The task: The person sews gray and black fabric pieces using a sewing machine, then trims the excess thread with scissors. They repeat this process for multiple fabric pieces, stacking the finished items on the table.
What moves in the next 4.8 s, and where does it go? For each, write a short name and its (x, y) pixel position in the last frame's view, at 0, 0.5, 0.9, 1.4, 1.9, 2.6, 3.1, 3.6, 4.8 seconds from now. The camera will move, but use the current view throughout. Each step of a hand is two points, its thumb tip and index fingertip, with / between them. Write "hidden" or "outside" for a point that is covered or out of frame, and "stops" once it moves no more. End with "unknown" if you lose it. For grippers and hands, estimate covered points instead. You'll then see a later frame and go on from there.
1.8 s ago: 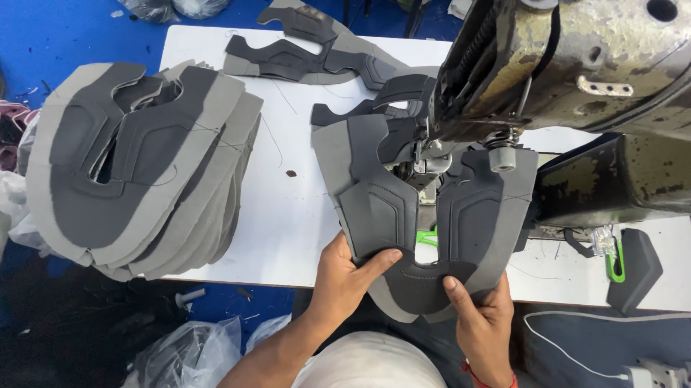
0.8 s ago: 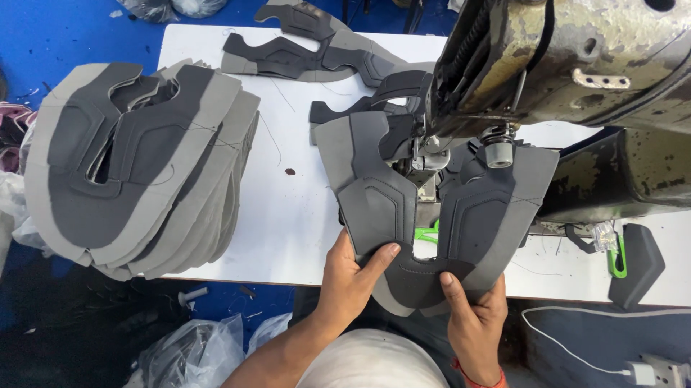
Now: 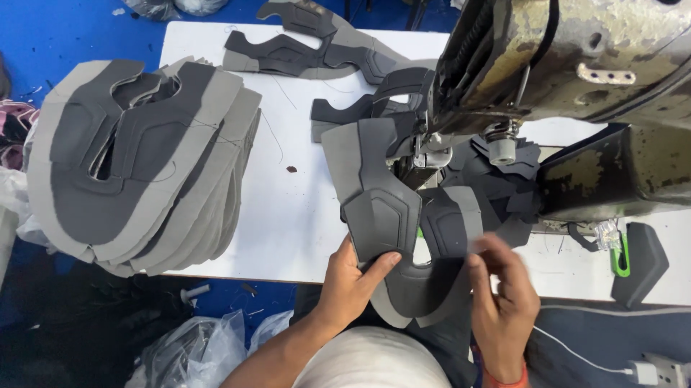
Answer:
gray and black fabric shoe upper: (405, 232) (399, 241) (410, 253) (418, 255) (421, 251) (424, 231) (426, 207) (428, 181) (426, 158)
left hand: (395, 255)/(387, 230) (399, 277)/(392, 251) (408, 297)/(402, 269) (396, 253)/(378, 262) (401, 243)/(396, 243) (410, 213)/(400, 221) (411, 180)/(398, 190) (415, 152)/(395, 167) (407, 155)/(395, 123)
right hand: (474, 259)/(482, 237) (418, 284)/(425, 264) (430, 303)/(438, 286) (433, 302)/(440, 286) (432, 300)/(444, 283) (431, 293)/(450, 275) (434, 256)/(467, 208) (443, 218)/(474, 171) (442, 171)/(452, 181)

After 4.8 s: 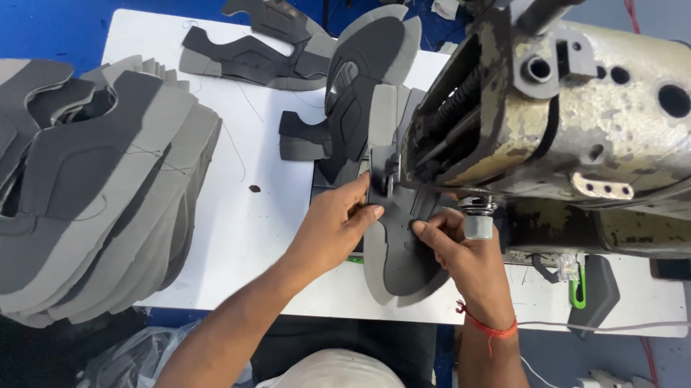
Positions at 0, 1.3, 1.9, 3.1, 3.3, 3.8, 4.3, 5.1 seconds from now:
gray and black fabric shoe upper: (402, 210) (372, 237) (368, 228) (405, 225) (409, 224) (390, 187) (382, 176) (369, 174)
left hand: (382, 209)/(371, 167) (382, 222)/(392, 179) (381, 213)/(401, 165) (382, 184)/(387, 152) (379, 181)/(387, 160) (378, 214)/(369, 166) (382, 207)/(358, 160) (371, 192)/(371, 176)
right hand: (418, 226)/(428, 237) (416, 218)/(418, 196) (416, 212)/(421, 194) (413, 248)/(396, 248) (420, 248)/(404, 255) (410, 261)/(437, 230) (428, 236)/(444, 214) (435, 247)/(465, 216)

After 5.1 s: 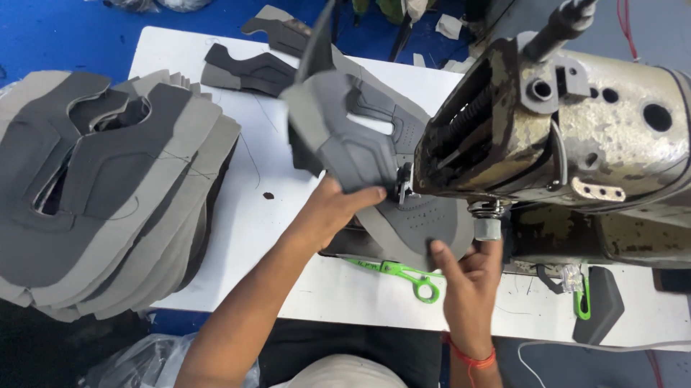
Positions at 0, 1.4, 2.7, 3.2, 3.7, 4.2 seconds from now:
gray and black fabric shoe upper: (378, 178) (348, 156) (333, 197) stops
gray and black fabric shoe upper: (313, 59) (313, 59) (239, 253) (265, 354) (259, 338) (253, 101)
green scissors: (397, 272) (397, 272) (297, 335) (301, 302) (303, 286) (367, 283)
left hand: (381, 192)/(380, 179) (373, 197)/(371, 199) (238, 272)/(201, 219) (259, 291)/(249, 234) (254, 286)/(248, 231) (244, 194)/(198, 147)
right hand: (439, 245)/(467, 217) (436, 246)/(437, 232) outside/(300, 351) (277, 364)/(325, 303) (292, 328)/(338, 304) (356, 317)/(384, 308)

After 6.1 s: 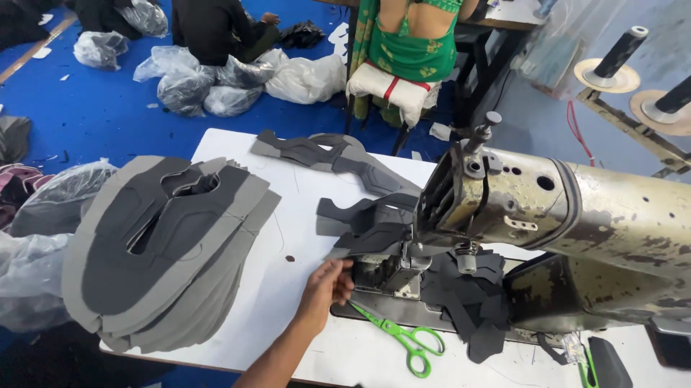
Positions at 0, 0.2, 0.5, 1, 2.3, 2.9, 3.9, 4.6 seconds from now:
gray and black fabric shoe upper: (373, 226) (379, 242) stops
gray and black fabric shoe upper: (157, 237) (157, 237) (157, 237) (180, 239) (168, 234) (419, 323) (395, 348) (397, 340)
small black fabric strip: hidden (376, 374) (368, 334) (376, 329) (375, 335) hidden hidden hidden
left hand: (334, 262)/(350, 268) (334, 244)/(357, 255) (353, 249)/(367, 275) (146, 218)/(110, 216) (142, 227)/(108, 200) (357, 341)/(363, 316) (371, 368)/(373, 353) (373, 372)/(372, 355)

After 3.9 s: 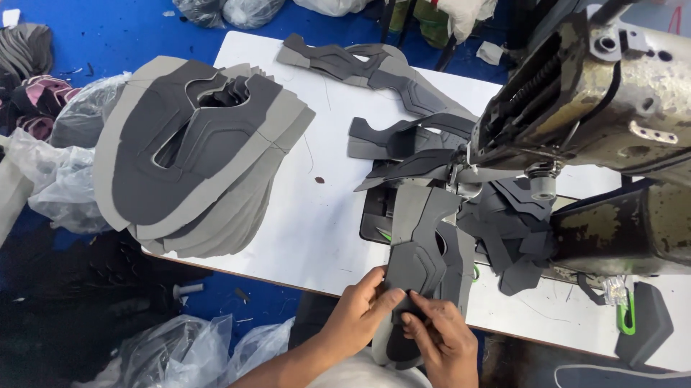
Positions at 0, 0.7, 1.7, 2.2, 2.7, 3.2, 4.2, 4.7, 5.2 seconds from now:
gray and black fabric shoe upper: (423, 275) (425, 268) (409, 241) (439, 247) (442, 247) (433, 250) (426, 273) (439, 280) (447, 276)
left hand: (399, 292)/(401, 278) (400, 296)/(400, 280) (398, 265)/(398, 254) (403, 264)/(400, 250) (403, 262)/(398, 250) (409, 274)/(404, 249) (422, 307)/(420, 281) (424, 299)/(416, 290) (428, 255)/(404, 265)
right hand: (408, 318)/(413, 293) (425, 318)/(445, 287) (455, 297)/(449, 278) (448, 299)/(450, 291) (447, 299)/(450, 291) (472, 296)/(487, 276) (438, 314)/(443, 295) (445, 322)/(454, 310) (446, 322)/(456, 310)

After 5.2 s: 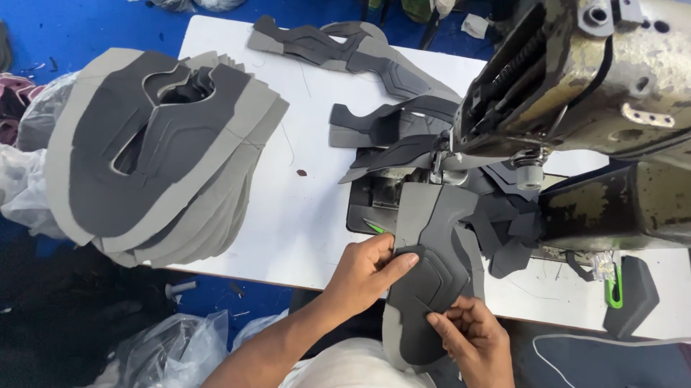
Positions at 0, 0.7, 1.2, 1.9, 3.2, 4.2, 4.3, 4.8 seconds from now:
gray and black fabric shoe upper: (434, 275) (433, 256) (436, 232) (444, 208) (449, 186) (441, 188) (438, 188) (416, 194)
left hand: (412, 259)/(388, 270) (422, 226)/(396, 240) (428, 191)/(410, 202) (427, 202)/(414, 162) (423, 181)/(410, 151) (423, 170)/(424, 140) (424, 167)/(432, 139) (429, 152)/(452, 143)
right hand: (436, 319)/(445, 306) (437, 301)/(456, 275) (442, 268)/(475, 225) (454, 232)/(482, 190) (458, 196)/(467, 209) (452, 195)/(461, 191) (451, 195)/(464, 167) (436, 192)/(453, 163)

